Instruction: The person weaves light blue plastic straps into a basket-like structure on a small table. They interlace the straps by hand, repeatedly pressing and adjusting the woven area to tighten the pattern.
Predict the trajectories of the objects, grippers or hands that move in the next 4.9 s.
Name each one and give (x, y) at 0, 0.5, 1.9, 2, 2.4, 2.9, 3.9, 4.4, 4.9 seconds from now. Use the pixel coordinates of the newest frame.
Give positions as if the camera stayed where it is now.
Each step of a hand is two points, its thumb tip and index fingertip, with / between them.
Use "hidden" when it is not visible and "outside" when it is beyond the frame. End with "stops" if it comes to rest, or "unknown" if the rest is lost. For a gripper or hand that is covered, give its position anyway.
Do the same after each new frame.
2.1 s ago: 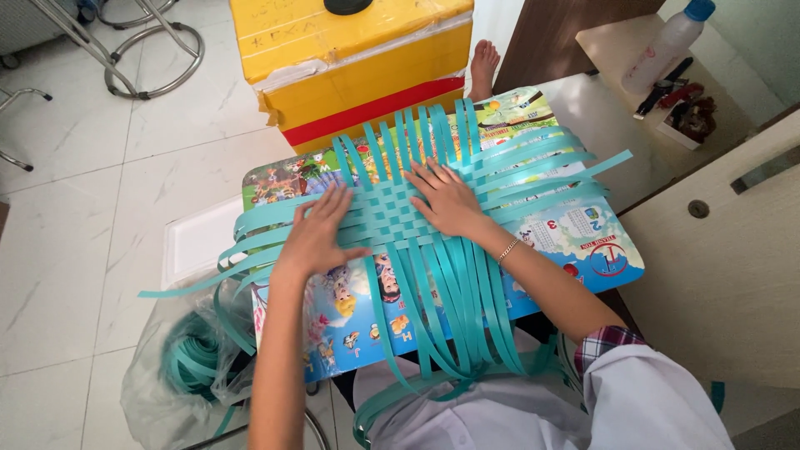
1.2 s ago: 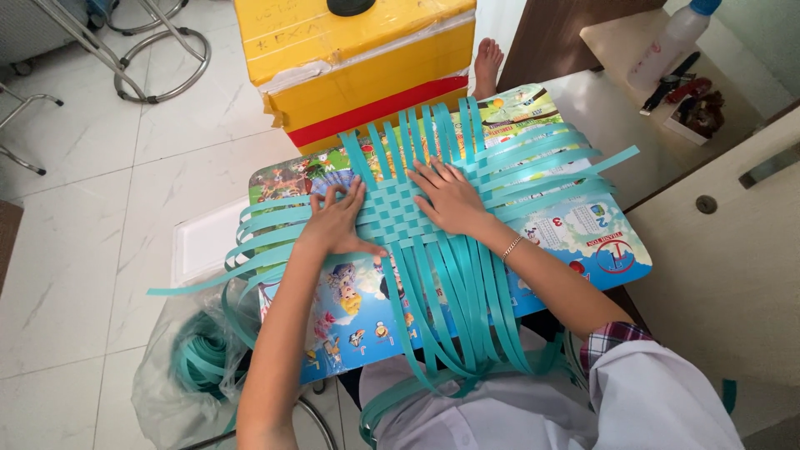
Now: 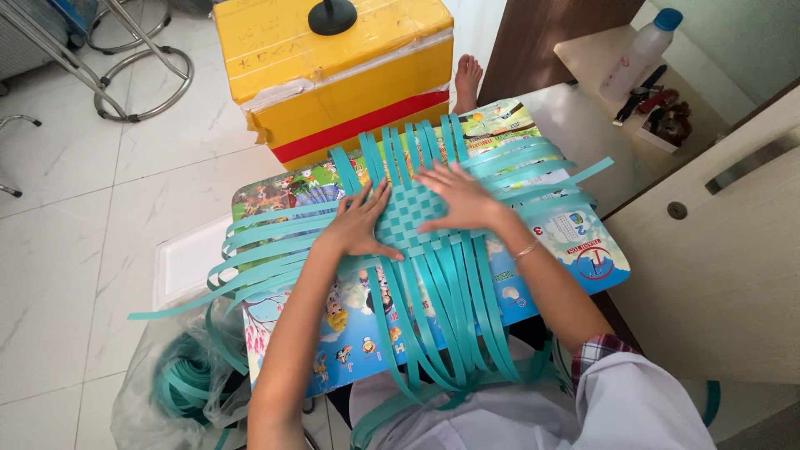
woven light blue strap mat: (410, 220) (415, 217) (412, 219) (412, 217) (408, 209) (408, 209) (407, 197) (409, 203) (407, 205)
left hand: (408, 260)/(389, 188) (412, 259)/(395, 187) (460, 278)/(454, 238) (457, 282)/(451, 239) (504, 393)/(511, 374) (469, 347)/(454, 296) (490, 384)/(457, 349) (471, 350)/(470, 347) (460, 355)/(460, 363)
right hand: (416, 231)/(414, 180) (437, 249)/(426, 181) (429, 187)/(419, 177) (427, 186)/(415, 175) (421, 179)/(401, 170) (415, 186)/(397, 171) (469, 354)/(508, 325) (479, 352)/(476, 340) (481, 360)/(481, 338)

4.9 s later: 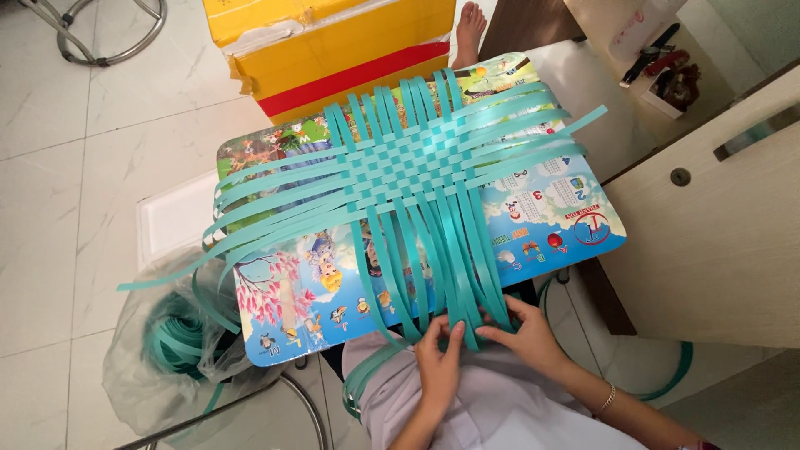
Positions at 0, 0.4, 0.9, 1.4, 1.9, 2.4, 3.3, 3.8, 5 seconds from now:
woven light blue strap mat: (408, 165) (407, 166) (409, 167) (408, 167) (408, 168) (424, 170) (419, 171) (412, 180) (403, 178)
left hand: (459, 323)/(457, 331) (464, 327)/(462, 310) (475, 325)/(469, 315) (475, 325)/(472, 316) (452, 343)/(444, 337) (422, 185)/(393, 136) (419, 193)/(401, 133) (411, 220)/(387, 145) (458, 272)/(429, 233)
right hand: (479, 329)/(479, 306) (487, 312)/(480, 308) (487, 317)/(484, 317) (486, 310)/(474, 306) (506, 297)/(512, 299) (449, 169)/(454, 126) (429, 179)/(433, 136) (418, 218)/(403, 154) (401, 145)/(377, 139)

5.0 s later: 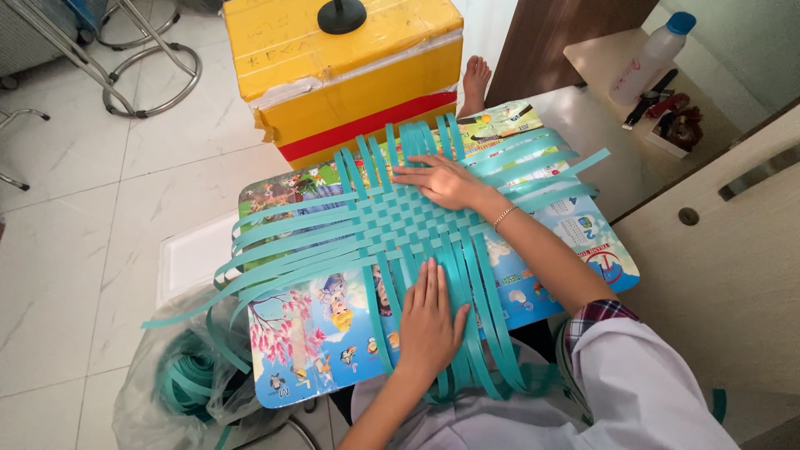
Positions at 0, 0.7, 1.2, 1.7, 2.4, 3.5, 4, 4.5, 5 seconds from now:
left hand: (470, 304)/(442, 267) (465, 312)/(444, 268) (438, 296)/(413, 269) (440, 298)/(421, 269) (438, 304)/(408, 275) (409, 302)/(389, 273) (413, 304)/(400, 272) (389, 302)/(376, 270) (384, 308)/(385, 272)
right hand: (416, 187)/(393, 181) (424, 182)/(406, 179) (422, 184)/(388, 183) (425, 184)/(401, 185) (412, 185)/(381, 181) (416, 177)/(362, 184) (418, 185)/(375, 184) stops

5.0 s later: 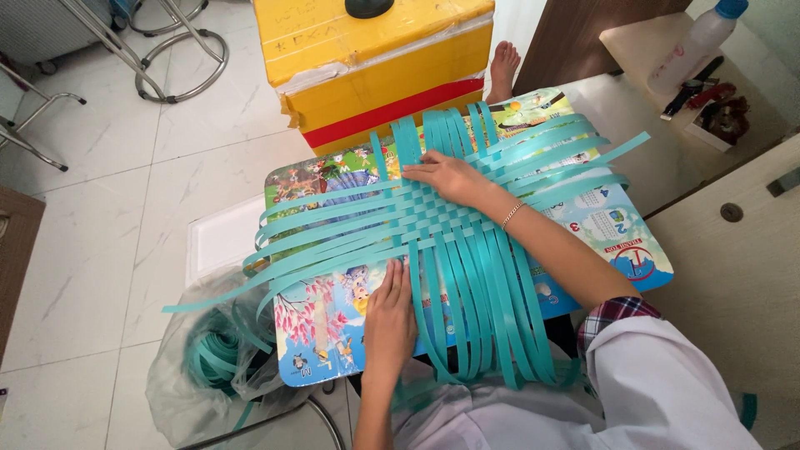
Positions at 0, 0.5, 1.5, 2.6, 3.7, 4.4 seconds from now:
woven light blue strap mat: (448, 205) (448, 205) (452, 201) (454, 207) (455, 206) (463, 196)
left hand: (406, 300)/(407, 264) (411, 295)/(413, 261) (451, 281)/(429, 255) (413, 247)/(418, 220) (413, 204)/(410, 185) (342, 189)/(352, 161)
right hand: (439, 178)/(403, 173) (415, 174)/(390, 180) (429, 175)/(401, 173) (450, 188)/(449, 161) (450, 187)/(438, 172) (614, 266)/(597, 267)

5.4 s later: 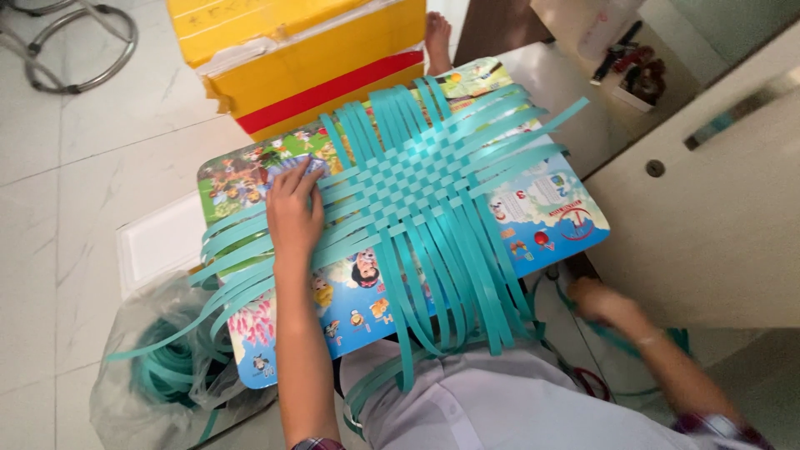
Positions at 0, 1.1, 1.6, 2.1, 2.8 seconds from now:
single light blue plastic strap: (602, 331) (548, 294) (451, 317) (420, 335) (425, 325)
left hand: (312, 187)/(322, 174) (343, 205)/(346, 177) (353, 253)/(353, 244) (337, 250)/(349, 250) (346, 255)/(344, 241)
right hand: (574, 307)/(577, 312) (543, 249)/(528, 234) (433, 284)/(416, 264) (401, 315)/(388, 289) (376, 274)/(355, 257)

